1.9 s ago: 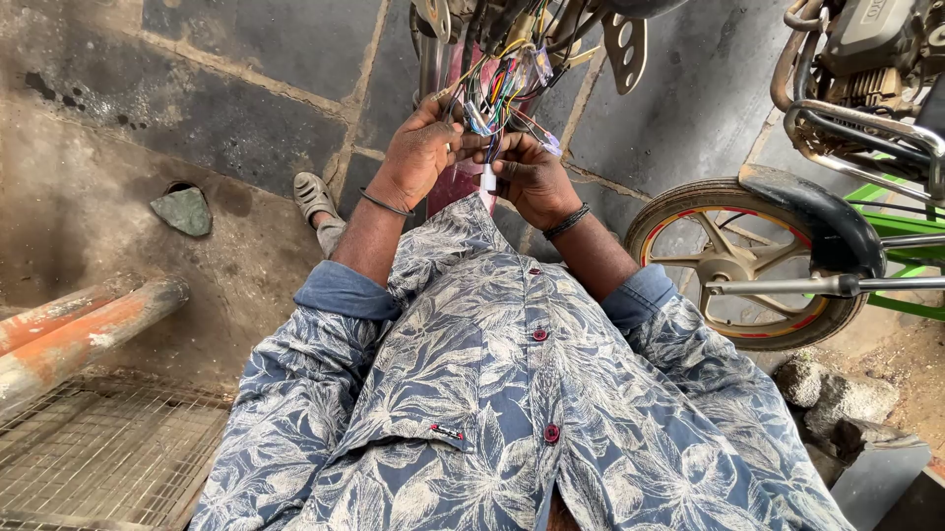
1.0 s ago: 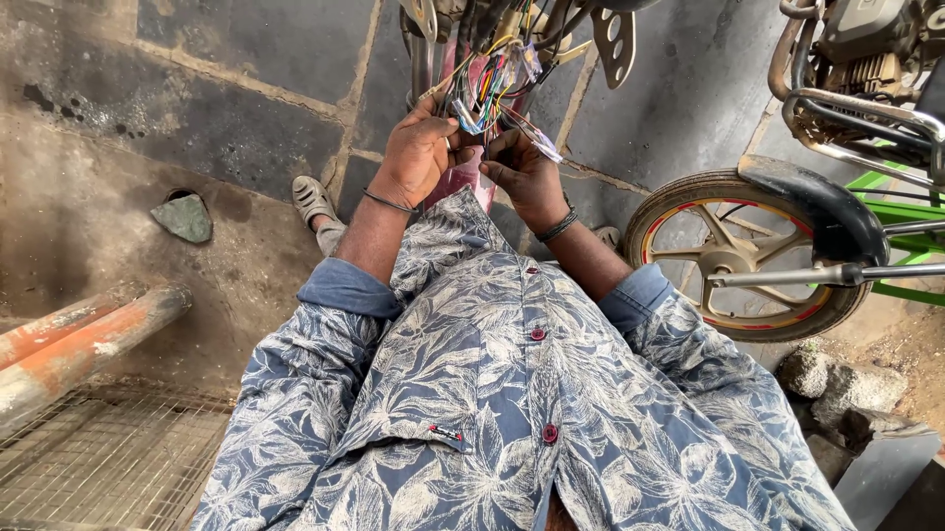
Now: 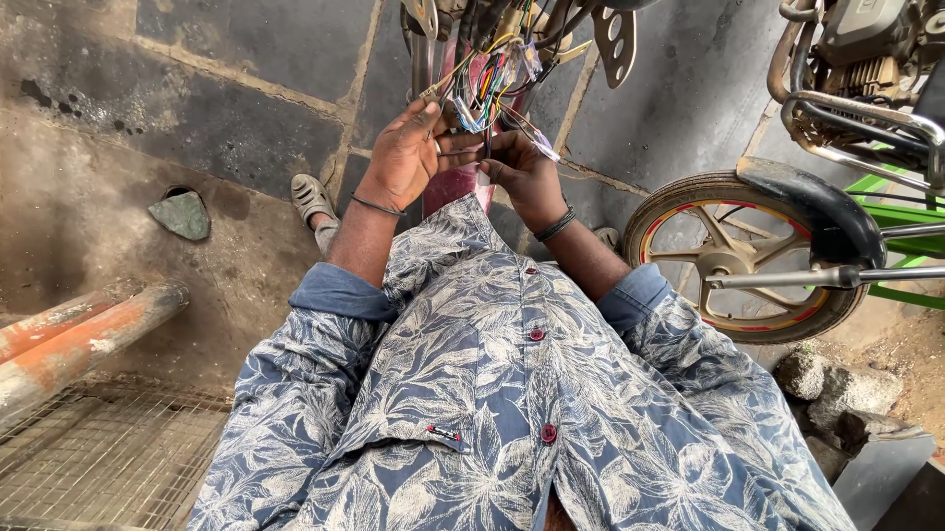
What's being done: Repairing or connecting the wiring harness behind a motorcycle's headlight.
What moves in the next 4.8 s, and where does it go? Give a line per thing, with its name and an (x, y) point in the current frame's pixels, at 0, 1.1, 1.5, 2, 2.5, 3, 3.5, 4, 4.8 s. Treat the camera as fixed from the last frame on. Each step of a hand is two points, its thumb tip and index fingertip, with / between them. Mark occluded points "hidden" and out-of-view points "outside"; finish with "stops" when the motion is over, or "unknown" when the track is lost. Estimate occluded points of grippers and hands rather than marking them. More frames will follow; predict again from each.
multicolored wiring harness with connectors: (489, 86) (490, 79) (474, 77) (468, 78) (447, 73) (471, 82) (467, 82) (464, 74) (450, 57)
left hand: (430, 106)/(453, 99) (431, 94)/(446, 102) (388, 101)/(404, 100) (366, 104)/(383, 106) (365, 115)/(384, 126) (389, 122)/(410, 125) (392, 106)/(408, 102) (418, 120)/(411, 112) (418, 138)/(416, 120)
right hand: (483, 163)/(487, 151) (482, 129)/(478, 126) (447, 114)/(431, 91) (448, 138)/(444, 143) (417, 140)/(400, 103) (457, 148)/(451, 143) (455, 151)/(439, 139) (436, 130)/(433, 110) (423, 99)/(417, 86)

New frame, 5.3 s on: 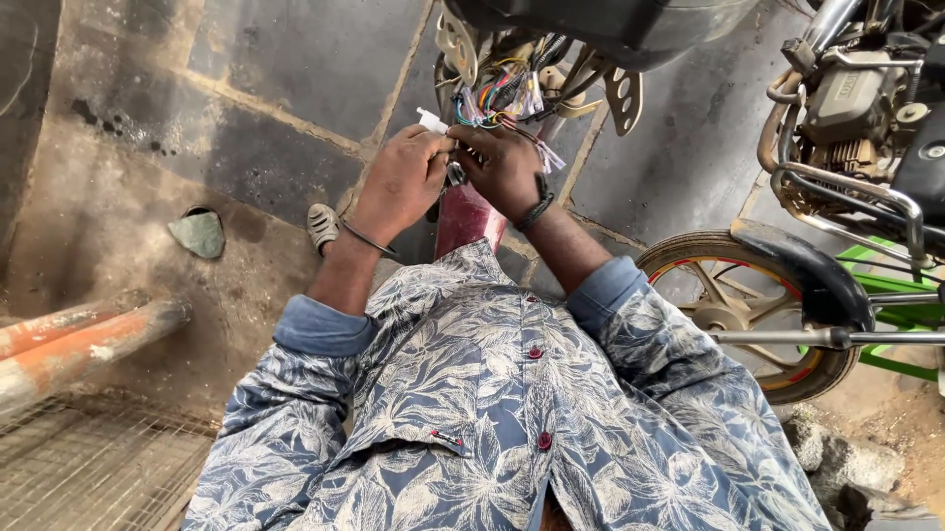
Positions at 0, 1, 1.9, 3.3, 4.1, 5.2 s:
left hand: (443, 156)/(447, 147) (450, 129)/(443, 133) (451, 144)/(461, 127) (455, 150)/(451, 108) (459, 124)/(454, 136) (447, 118)/(446, 132)
right hand: (456, 152)/(452, 128) (457, 160)/(458, 142) (470, 142)/(467, 136) (469, 147)/(467, 133) (474, 151)/(473, 140) (489, 245)/(485, 236)

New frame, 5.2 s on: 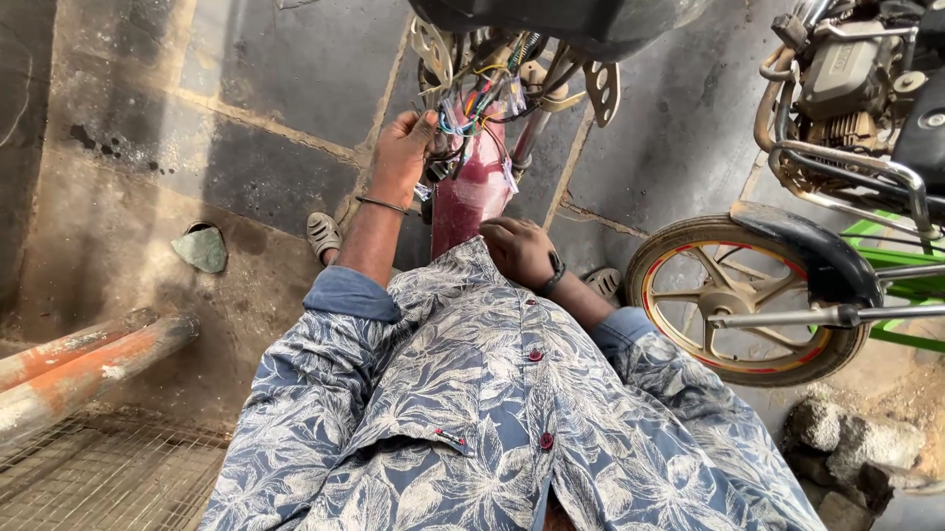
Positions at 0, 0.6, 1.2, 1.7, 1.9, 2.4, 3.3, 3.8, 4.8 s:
left hand: (433, 115)/(434, 128) (415, 114)/(432, 115) (463, 187)/(445, 158) (449, 188)/(456, 187) (452, 192)/(457, 191) (462, 190)/(456, 188) (453, 200)/(455, 196) (419, 186)/(424, 183) (442, 176)/(439, 150)
right hand: (484, 239)/(480, 231) (488, 201)/(489, 186) (479, 171)/(478, 131) (499, 166)/(488, 163) (504, 170)/(489, 161) (506, 171)/(489, 154) (507, 177)/(485, 155) (509, 171)/(487, 148) (499, 155)/(487, 149)

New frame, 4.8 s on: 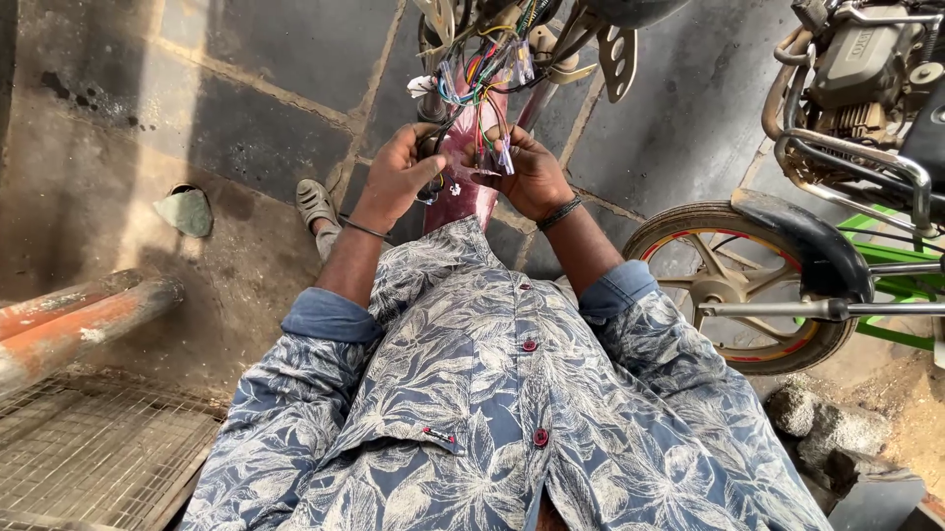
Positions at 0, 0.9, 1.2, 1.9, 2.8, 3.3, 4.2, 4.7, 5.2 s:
left hand: (442, 158)/(440, 131) (436, 176)/(439, 178) (435, 173)/(436, 178) (422, 168)/(422, 166) (411, 135)/(400, 120) (475, 131)/(479, 121) (475, 148)/(477, 135) (486, 141)/(485, 136) (474, 152)/(487, 139)
right hand: (503, 140)/(491, 132) (498, 151)/(488, 138) (498, 151)/(491, 143) (492, 157)/(485, 143) (495, 155)/(481, 145) (511, 144)/(497, 143) (502, 158)/(504, 154) (498, 168)/(502, 159) (496, 147)/(489, 135)

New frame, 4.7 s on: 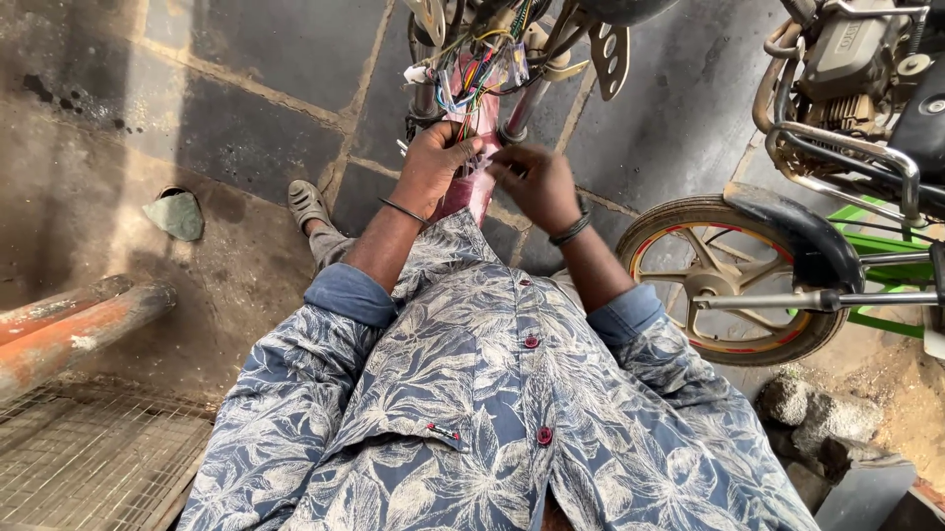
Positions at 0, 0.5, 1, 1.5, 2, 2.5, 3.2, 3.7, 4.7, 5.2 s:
multicolored wiring harness with connectors: (470, 86) (464, 87) (469, 88) (469, 87) (467, 86) (466, 82) (472, 84) (470, 84) (473, 79) (450, 69)
left hand: (480, 143)/(479, 138) (468, 153)/(481, 141) (461, 164)/(472, 140) (465, 166)/(457, 151) (445, 136)/(462, 132) (462, 145)/(448, 130) (468, 146)/(466, 137) (471, 147)/(463, 132) (456, 141)/(444, 131) (455, 127)/(458, 118)
right hand: (492, 169)/(496, 160) (490, 148)/(483, 137) (500, 145)/(488, 142) (478, 173)/(474, 154) (478, 174)/(480, 168) (506, 146)/(498, 140) (486, 162)/(486, 149) (480, 169)/(485, 153) (494, 165)/(493, 151) (462, 165)/(464, 139)

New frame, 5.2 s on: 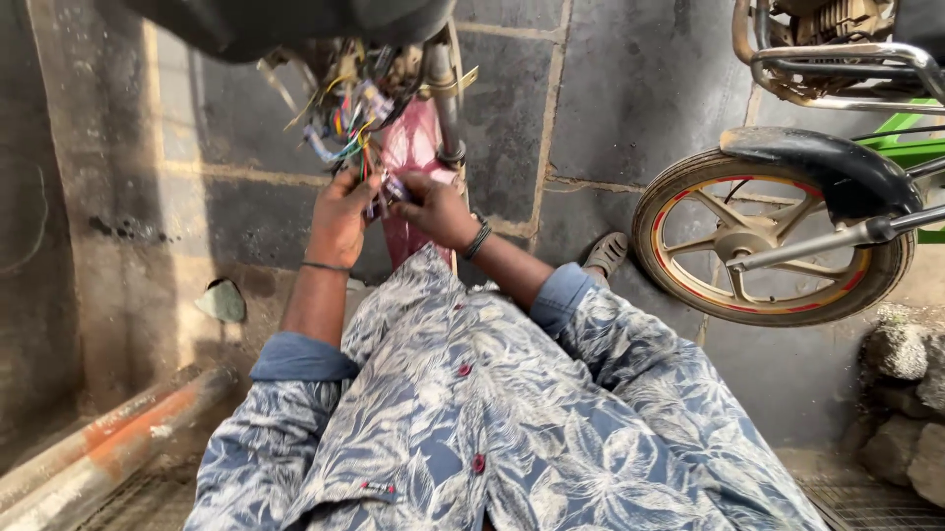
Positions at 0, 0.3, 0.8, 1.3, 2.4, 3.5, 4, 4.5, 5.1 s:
multicolored wiring harness with connectors: (351, 127) (351, 135) (377, 155) (380, 126) (396, 119) (372, 127) (373, 124) (379, 124) (382, 116)
left hand: (372, 179)/(376, 167) (372, 193)/(372, 186) (399, 206)/(400, 201) (389, 187)/(392, 185) (405, 196)/(398, 182) (403, 175)/(403, 170) (410, 172)/(414, 167) (392, 188)/(400, 168) (390, 178)/(397, 165)
right hand: (395, 210)/(391, 184) (427, 122)/(407, 121) (439, 115)/(423, 116) (429, 102)/(426, 105) (440, 103)/(438, 100) (427, 108)/(426, 112) (417, 111)/(414, 88) (431, 99)/(420, 93) (446, 93)/(435, 90)

